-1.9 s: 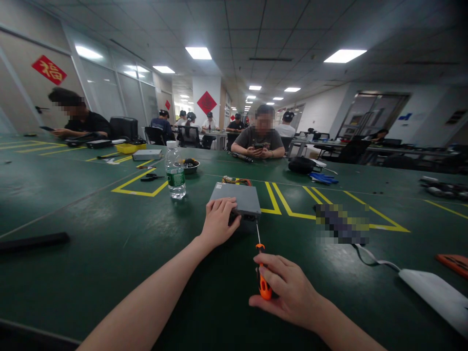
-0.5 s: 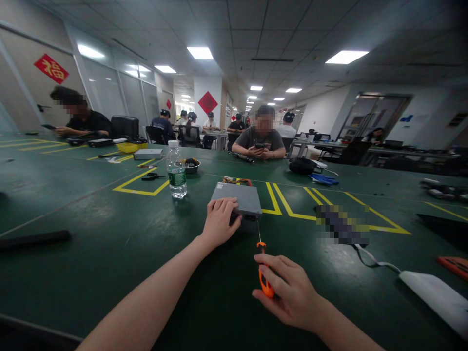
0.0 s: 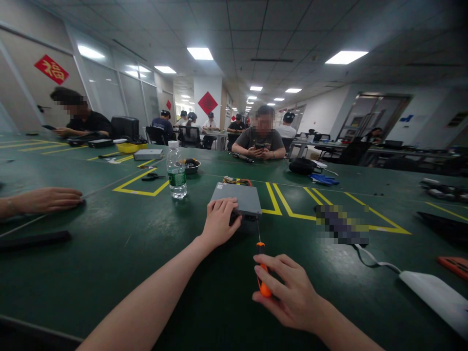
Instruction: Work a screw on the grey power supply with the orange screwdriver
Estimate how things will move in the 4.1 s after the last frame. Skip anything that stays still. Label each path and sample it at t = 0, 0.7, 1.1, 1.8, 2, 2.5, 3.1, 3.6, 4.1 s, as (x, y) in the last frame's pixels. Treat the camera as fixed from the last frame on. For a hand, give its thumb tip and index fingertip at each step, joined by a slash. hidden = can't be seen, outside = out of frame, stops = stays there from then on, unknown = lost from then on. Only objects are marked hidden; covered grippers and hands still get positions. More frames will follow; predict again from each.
orange and black screwdriver: (263, 260) (263, 260) (263, 260) (263, 260) (262, 260) (265, 258) (266, 257) (253, 260) (248, 259)
right hand: (260, 292)/(254, 273) (260, 293)/(255, 271) (265, 295)/(253, 267) (260, 293)/(260, 274) (262, 298)/(252, 272) (264, 291)/(261, 267) (266, 287)/(264, 263) (256, 294)/(249, 268) (246, 301)/(239, 273)

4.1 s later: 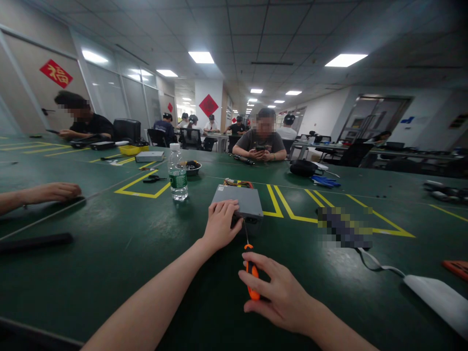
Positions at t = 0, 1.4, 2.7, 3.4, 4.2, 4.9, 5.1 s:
right hand: (248, 305)/(240, 277) (249, 294)/(238, 281) (244, 298)/(239, 285) (246, 299)/(241, 281) (250, 301)/(241, 275) (250, 298)/(238, 279) (246, 297)/(241, 281)

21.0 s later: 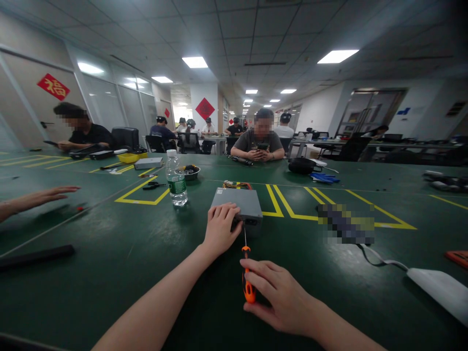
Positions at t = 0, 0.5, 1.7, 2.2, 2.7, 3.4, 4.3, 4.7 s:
orange and black screwdriver: (247, 263) (246, 264) (250, 263) (258, 265) (272, 260) (270, 264) (262, 265) (264, 263)
right hand: (249, 305)/(242, 279) (246, 304)/(238, 277) (255, 289)/(243, 275) (261, 292)/(254, 278) (273, 284)/(265, 269) (271, 295)/(268, 281) (260, 302)/(254, 279) (268, 300)/(255, 275)

